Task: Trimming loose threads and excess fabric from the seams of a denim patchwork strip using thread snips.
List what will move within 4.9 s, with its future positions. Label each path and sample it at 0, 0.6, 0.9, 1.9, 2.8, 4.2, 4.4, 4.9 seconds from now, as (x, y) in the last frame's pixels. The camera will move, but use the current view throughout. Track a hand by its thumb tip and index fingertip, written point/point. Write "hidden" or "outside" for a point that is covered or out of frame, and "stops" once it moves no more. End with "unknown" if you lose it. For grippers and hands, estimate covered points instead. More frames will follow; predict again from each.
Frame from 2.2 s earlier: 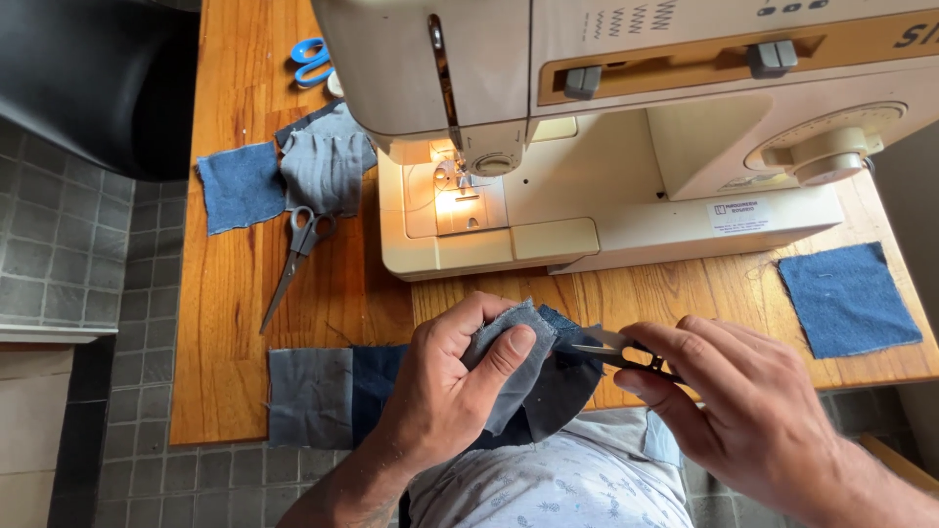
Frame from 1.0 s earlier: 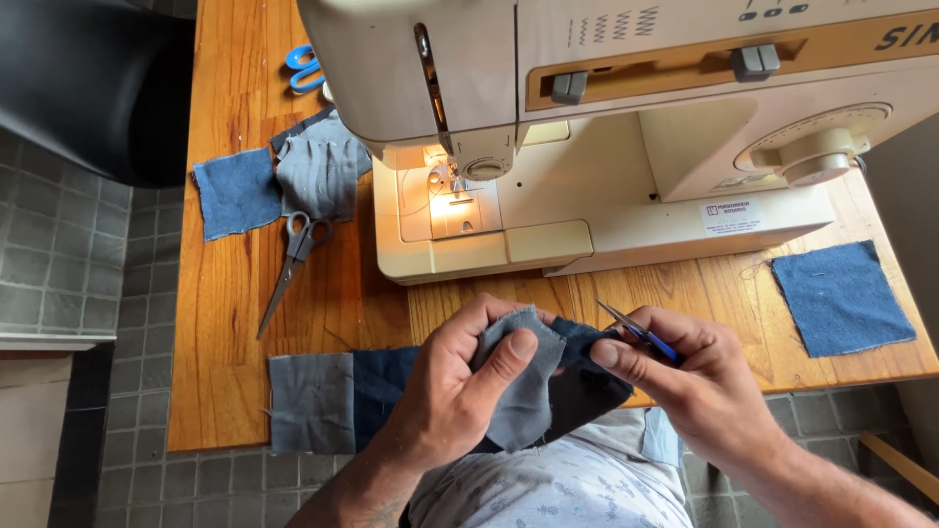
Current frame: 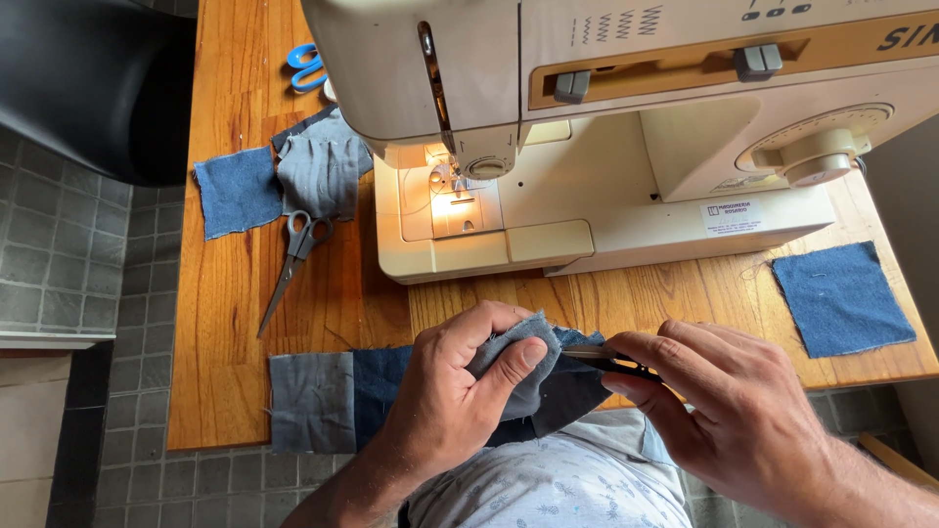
blue-handled thread snips: (610, 361) (647, 340) (643, 332) (651, 352) (621, 378) (614, 383) (612, 382) (664, 343)
denim patchwork strip: (396, 395) (403, 395) (407, 408) (408, 414) (402, 424) (400, 422) (400, 421) (405, 409)
light grey denim square: (521, 364) (531, 364) (537, 342) (536, 380) (539, 401) (537, 400) (537, 400) (530, 398)
left hand: (538, 345)/(532, 330) (550, 352)/(544, 336) (536, 336)/(539, 325) (558, 359)/(555, 364) (564, 377)/(554, 372) (562, 378)/(554, 371) (561, 377)/(554, 370) (544, 373)/(550, 365)
right hand: (612, 383)/(610, 345) (599, 371)/(599, 349) (602, 347)/(612, 354) (622, 369)/(622, 362) (629, 399)/(626, 370) (625, 407)/(623, 376) (626, 403)/(624, 376) (621, 362)/(625, 376)

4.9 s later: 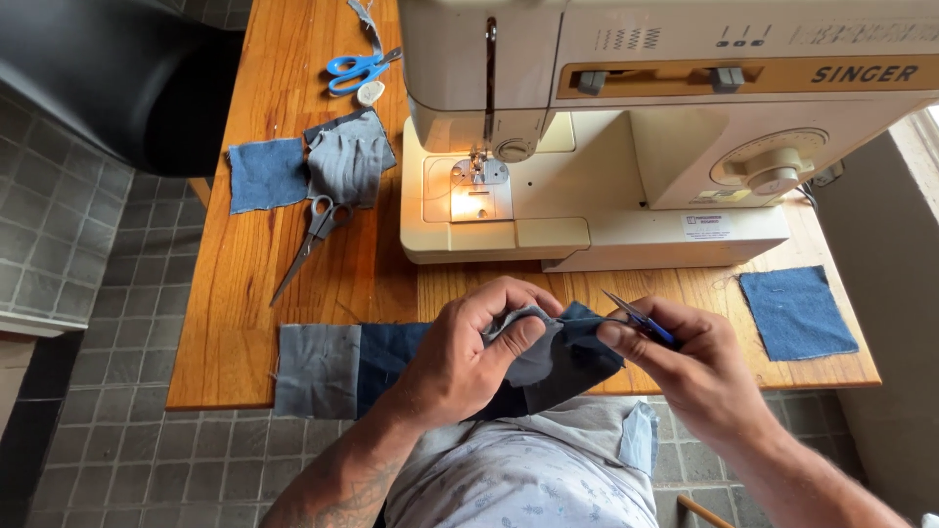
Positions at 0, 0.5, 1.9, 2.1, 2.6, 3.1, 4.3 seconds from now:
blue-handled thread snips: (643, 320) (638, 319) (635, 326) (629, 325) (608, 337) (604, 335) (649, 318)
left hand: (543, 322)/(546, 323) (544, 314)/(549, 313) (541, 315)/(547, 320) (545, 312)/(555, 316) (549, 316)/(552, 316) (546, 315)/(550, 315) (568, 329)/(560, 311)
right hand: (605, 335)/(608, 350) (620, 340)/(625, 303) (605, 336)/(609, 345) (606, 338)/(615, 336) (601, 356)/(605, 328) (603, 352)/(602, 326) (612, 322)/(614, 334)

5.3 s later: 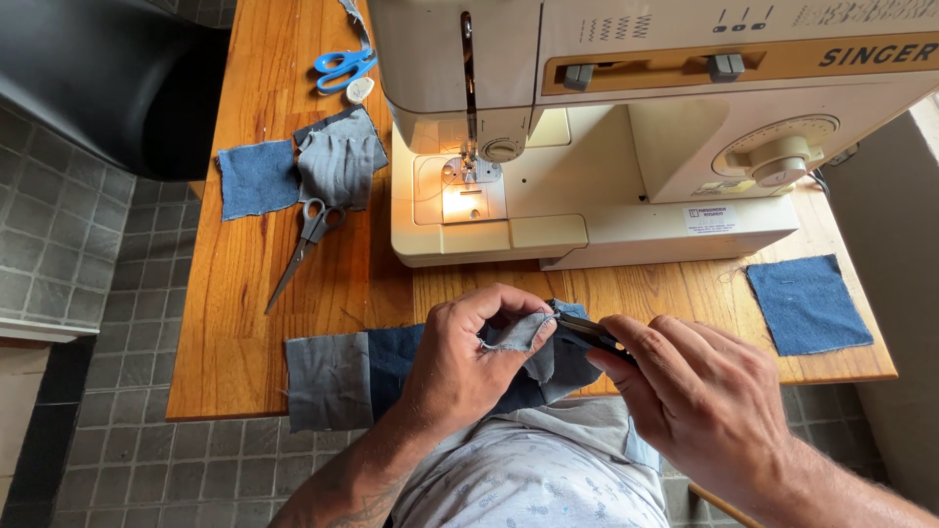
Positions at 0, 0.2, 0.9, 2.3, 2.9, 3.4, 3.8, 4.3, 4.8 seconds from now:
blue-handled thread snips: (593, 334) (589, 331) (624, 320) (702, 309) stops
denim patchwork strip: (411, 373) (408, 373) (406, 373) (372, 357) stops
light grey denim square: (527, 340) (525, 341) (526, 339) (384, 338) (416, 359) (538, 374) (537, 366) (531, 350) (527, 344)
left hand: (551, 326)/(546, 314) (548, 324)/(543, 315) (548, 326)/(542, 314) (358, 308)/(381, 322) (402, 312)/(378, 354) (523, 335)/(544, 323) (520, 362)/(504, 359) (508, 322)/(504, 313) (499, 320)/(491, 319)
right hand: (594, 356)/(607, 329) (589, 355)/(603, 328) (599, 333)/(613, 328) (675, 315)/(707, 276) (596, 335)/(607, 322) (565, 384)/(558, 374) (571, 364)/(578, 386) (565, 336)/(587, 321) (551, 338)/(574, 331)

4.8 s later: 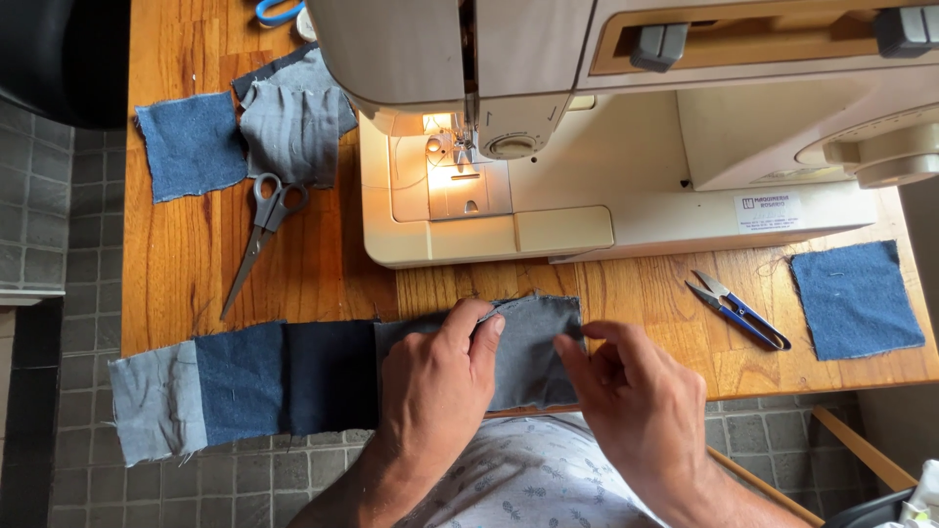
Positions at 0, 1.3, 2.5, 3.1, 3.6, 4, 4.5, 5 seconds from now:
denim patchwork strip: (354, 374) (354, 374) (391, 373) (379, 367) stops
light grey denim square: (531, 352) (528, 354) (571, 358) (571, 364) (571, 362) (569, 367) (573, 354) (574, 357)
left hand: (499, 322)/(488, 319) (418, 341)/(410, 330) (430, 441)/(387, 308) (374, 397)/(317, 309) (555, 457)/(547, 429) (522, 432)/(540, 422) (585, 468)/(602, 432) (553, 417)/(554, 403)
right hand: (560, 347)/(587, 338) (565, 422)/(575, 385) (607, 423)/(602, 387) (612, 426)/(600, 395) (619, 410)/(609, 378) (619, 418)/(611, 387) (612, 417)/(609, 384) (609, 421)/(607, 382)

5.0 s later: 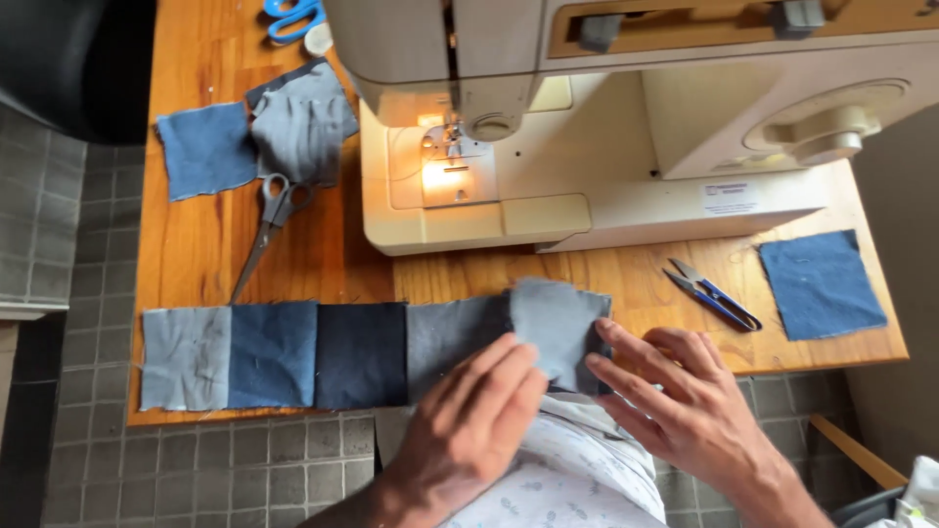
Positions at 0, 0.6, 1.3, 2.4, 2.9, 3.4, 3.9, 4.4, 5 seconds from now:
light grey denim square: (560, 334) (559, 337) (561, 335) (585, 341) (569, 357) (543, 356) (537, 345) stops
left hand: (539, 383)/(540, 372) (530, 382)/(539, 362) (534, 377)/(546, 369) (587, 309)/(582, 304) (588, 327)/(578, 315) (547, 326)/(549, 316) (509, 369)/(510, 292) (469, 349)/(511, 272) (548, 324)/(526, 300)
right hand: (596, 400)/(592, 361) (606, 393)/(600, 376) (616, 394)/(615, 381) (608, 391)/(608, 379) (623, 396)/(601, 379) (588, 393)/(580, 380) (582, 390)/(581, 383) stops

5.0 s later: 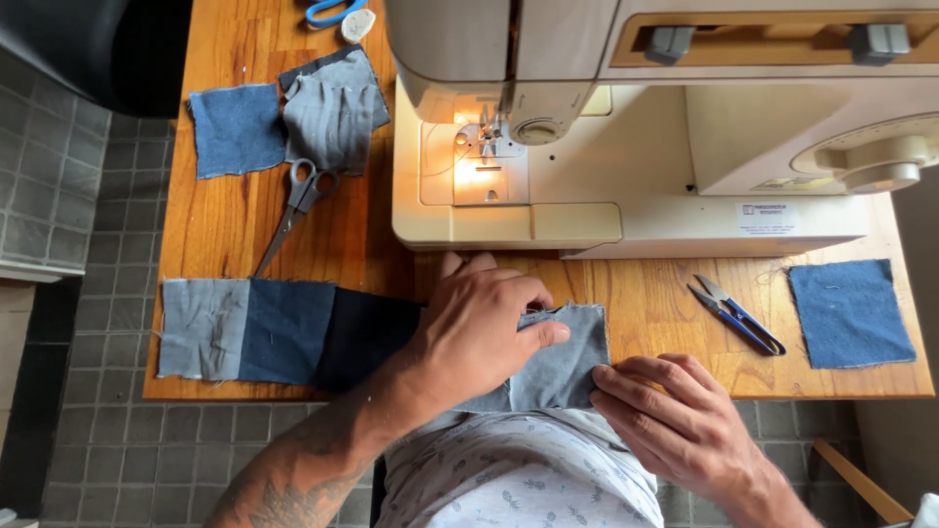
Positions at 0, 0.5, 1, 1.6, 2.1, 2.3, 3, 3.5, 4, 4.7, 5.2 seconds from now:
denim patchwork strip: (376, 337) (336, 314) (292, 266) (320, 261) (322, 253) (324, 255) (321, 253) (326, 252) (325, 253) (328, 257) (320, 253)
light grey denim square: (559, 359) (509, 326) (456, 233) (469, 220) (458, 208) (465, 211) (466, 208) (467, 197) (472, 204) stops
left hand: (568, 337)/(547, 310) (518, 273)/(503, 266) (458, 173)/(433, 162) (465, 227)/(478, 173) (475, 234)/(485, 172) (478, 232)/(486, 172) (496, 262)/(476, 166) (495, 251)/(476, 193) (498, 280)/(478, 194) (496, 279)/(477, 200) (502, 301)/(471, 164)
right hand: (600, 406)/(603, 402) (577, 385)/(554, 367) (504, 271)/(498, 278) (492, 256)/(487, 253) (499, 269)/(485, 250) (595, 217)/(566, 214) (619, 132)/(602, 124) (614, 166)/(606, 149) (604, 142)/(598, 101) (577, 152)/(584, 78) (499, 251)/(487, 223)

